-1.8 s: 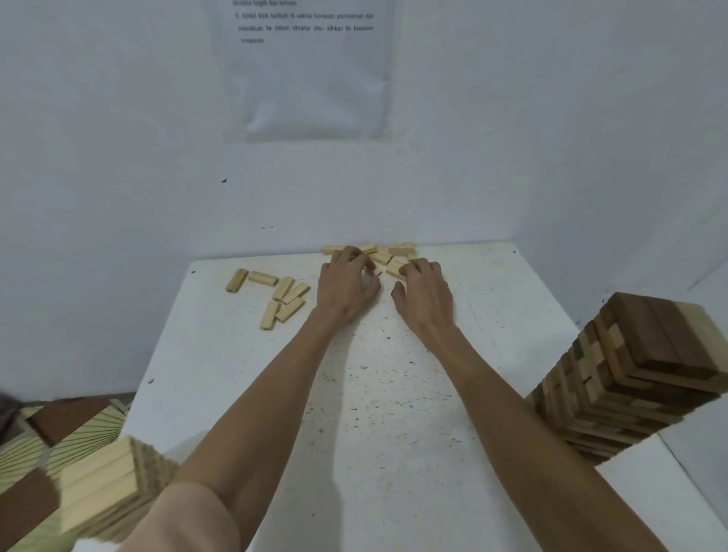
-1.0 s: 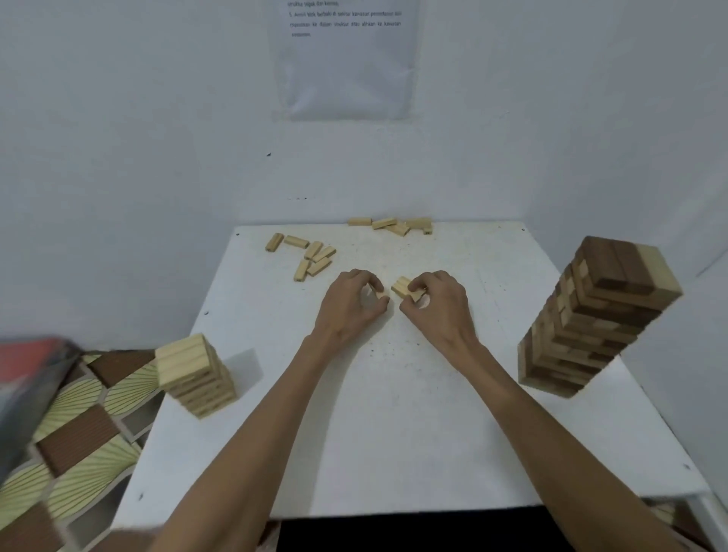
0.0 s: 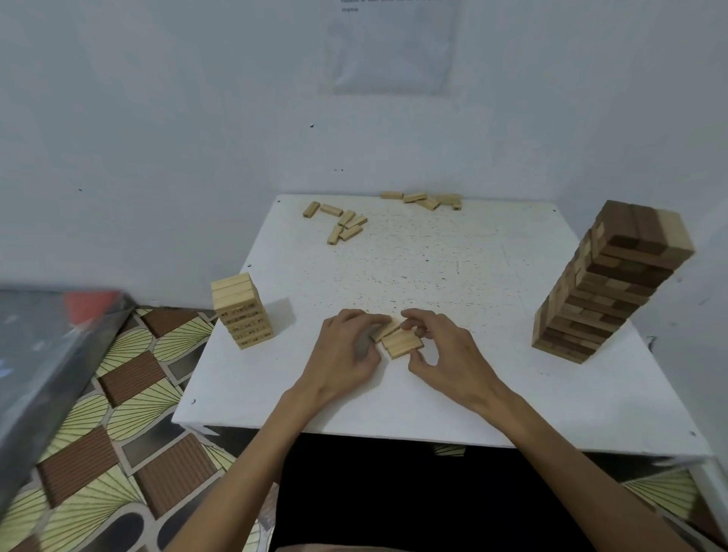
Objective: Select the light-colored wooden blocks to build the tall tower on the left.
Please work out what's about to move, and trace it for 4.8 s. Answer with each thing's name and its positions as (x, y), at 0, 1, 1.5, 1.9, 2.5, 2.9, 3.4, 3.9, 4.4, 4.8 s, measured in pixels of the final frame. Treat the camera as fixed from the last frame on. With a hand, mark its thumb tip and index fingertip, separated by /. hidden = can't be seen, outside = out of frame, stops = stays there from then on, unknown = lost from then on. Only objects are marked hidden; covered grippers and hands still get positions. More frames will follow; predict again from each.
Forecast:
set of three light wooden blocks: (398, 338) (396, 340) (396, 340) (389, 332) (324, 290) (256, 284) (220, 284) stops
left hand: (374, 345)/(389, 319) (386, 361)/(384, 316) (394, 355)/(393, 324) (389, 349)/(388, 331) (326, 305)/(321, 284) (263, 300)/(257, 274) (225, 303)/(205, 256) (227, 302)/(206, 258) (229, 304)/(209, 261) (229, 302)/(210, 262)
right hand: (414, 356)/(404, 317) (397, 362)/(404, 316) (401, 360)/(402, 327) (398, 347)/(396, 325) (337, 304)/(334, 281) (274, 296)/(270, 273) (239, 298)/(225, 259) stops

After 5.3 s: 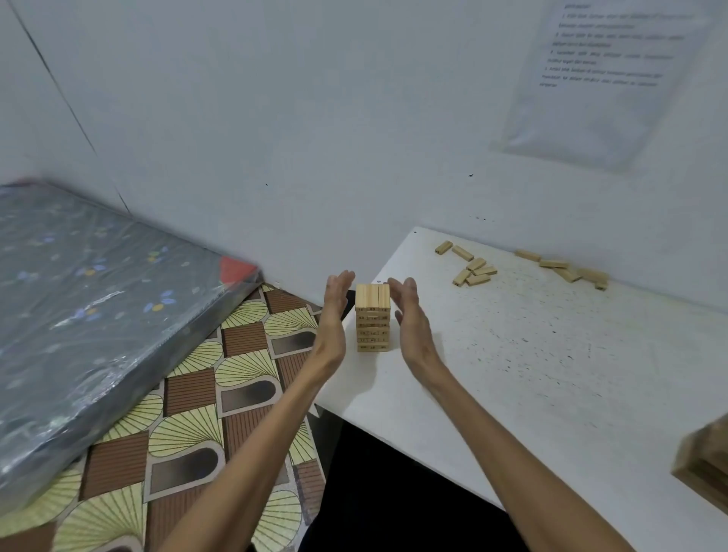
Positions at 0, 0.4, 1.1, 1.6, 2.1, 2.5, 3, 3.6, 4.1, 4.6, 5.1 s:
set of three light wooden blocks: (552, 264) (552, 264) (552, 264) (552, 264) (552, 264) (552, 264) (552, 264) (552, 264) (559, 265) (555, 270) (560, 284)
left hand: (340, 278)/(355, 272) (350, 275)/(355, 271) (345, 276)/(359, 274) (352, 285)/(378, 283) (389, 246)/(379, 224) (482, 269)/(478, 238) (534, 289)/(533, 268) (531, 267)/(530, 253) (546, 268)/(552, 262) (543, 273)/(543, 265) (549, 278)/(551, 276)
right hand: (407, 279)/(386, 280) (400, 281)/(381, 277) (399, 282)/(378, 280) (400, 287)/(368, 287) (428, 284)/(427, 274) (498, 296)/(502, 275) (572, 306)/(584, 288) (571, 288)/(577, 275) (569, 291)/(571, 280) (566, 285)/(576, 284) (575, 294)/(579, 291)

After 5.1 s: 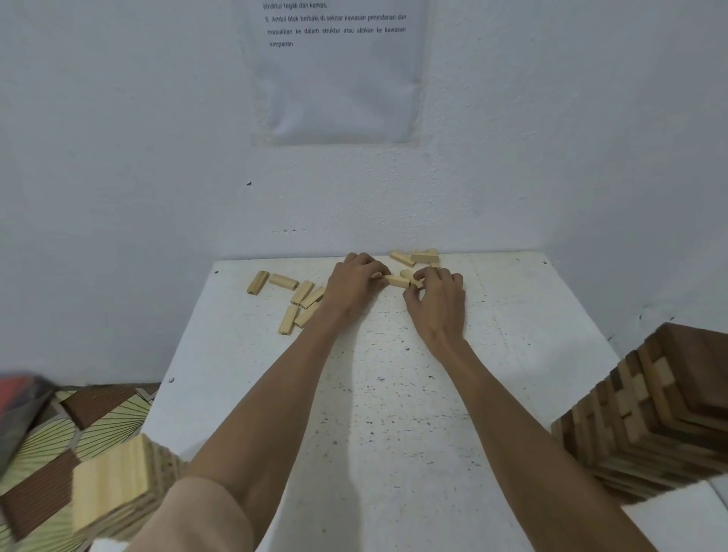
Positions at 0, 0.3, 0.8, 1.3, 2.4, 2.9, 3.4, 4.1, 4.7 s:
set of three light wooden blocks: (398, 280) (401, 299) (393, 418) (386, 475) (376, 473) (370, 468) (367, 458) stops
left hand: (385, 279)/(386, 274) (384, 301)/(387, 296) (367, 425)/(373, 413) (344, 473)/(351, 447) (335, 465)/(354, 429) (350, 507)/(336, 431) (359, 482)/(351, 449) (349, 482)/(347, 463) (357, 490)/(352, 453)
right hand: (414, 288)/(417, 281) (423, 313)/(426, 305) (414, 439)/(414, 419) (421, 507)/(413, 481) (397, 498)/(388, 445) (379, 492)/(375, 436) (369, 489)/(363, 429) (373, 492)/(369, 437) (373, 492)/(373, 437)

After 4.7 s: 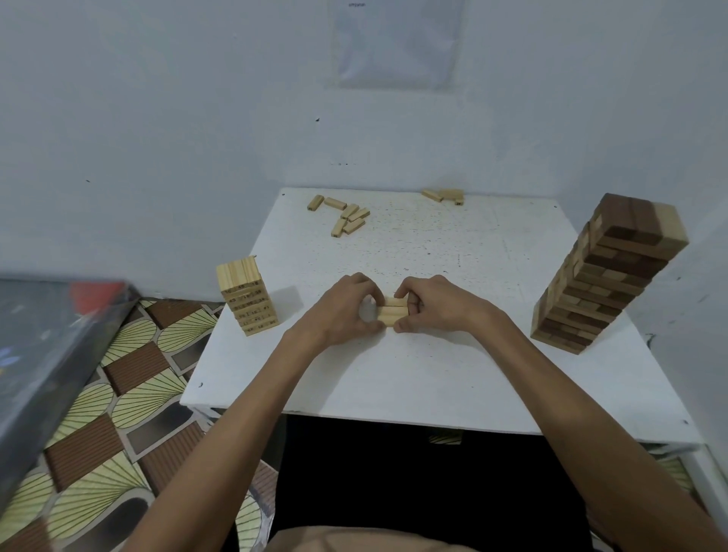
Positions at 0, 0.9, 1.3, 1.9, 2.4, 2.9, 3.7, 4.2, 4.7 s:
right hand: (395, 327)/(398, 299) (409, 330)/(407, 317) (408, 330)/(405, 313) (406, 334)/(405, 307) (404, 333)/(412, 321) (401, 331)/(399, 311) (403, 329)/(399, 303) (400, 329)/(396, 300) (396, 327)/(393, 306)

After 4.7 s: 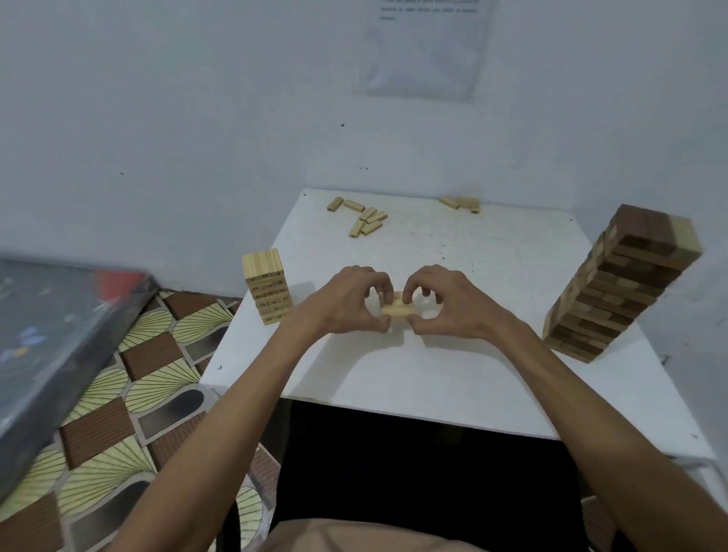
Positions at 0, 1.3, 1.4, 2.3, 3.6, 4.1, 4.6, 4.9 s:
set of three light wooden blocks: (398, 305) (262, 254) (261, 255) stops
left hand: (389, 323)/(389, 305) (254, 273)/(252, 253) (253, 273)/(250, 253) (252, 277)/(249, 259) (252, 283)/(243, 244) (257, 288)/(242, 243) (271, 235)/(264, 208) (333, 221)/(330, 203)
right hand: (410, 324)/(408, 304) (280, 268)/(276, 248) (279, 268)/(274, 249) (276, 272)/(272, 254) (274, 270)/(262, 233) (272, 271)/(262, 233) (297, 230)/(286, 223) (354, 229)/(347, 222)

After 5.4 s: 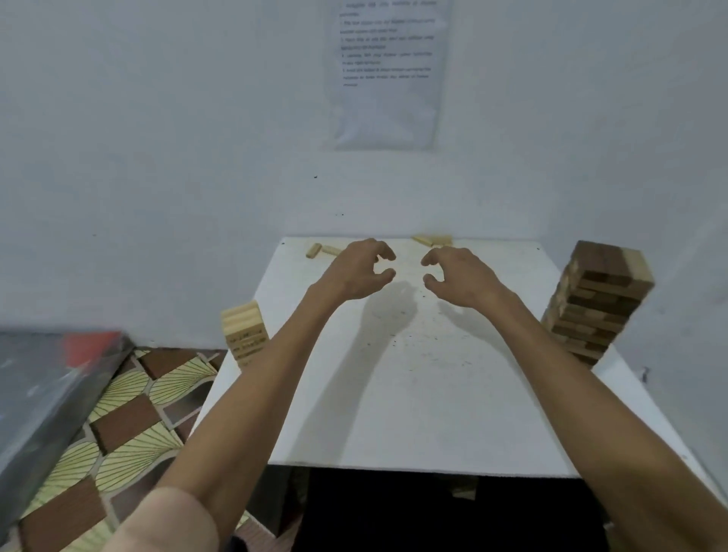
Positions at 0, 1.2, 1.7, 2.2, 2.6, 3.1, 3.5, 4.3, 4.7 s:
set of three light wooden blocks: (435, 240) (444, 238) (439, 236) (439, 234) (447, 236) (444, 242) (436, 271) (404, 367) (399, 371)
left hand: (391, 271)/(391, 259) (433, 243)/(437, 234) (426, 244)/(427, 230) (419, 247)/(421, 245) (418, 249)/(420, 245) (422, 250)/(421, 246) (413, 275)/(412, 272) (391, 373)/(384, 353) (374, 362)/(380, 350)
right hand: (427, 275)/(426, 260) (443, 249)/(450, 235) (447, 246)/(449, 236) (440, 239)/(449, 240) (447, 240)/(457, 240) (446, 249)/(451, 242) (435, 278)/(440, 274) (417, 381)/(411, 368) (413, 387)/(405, 373)

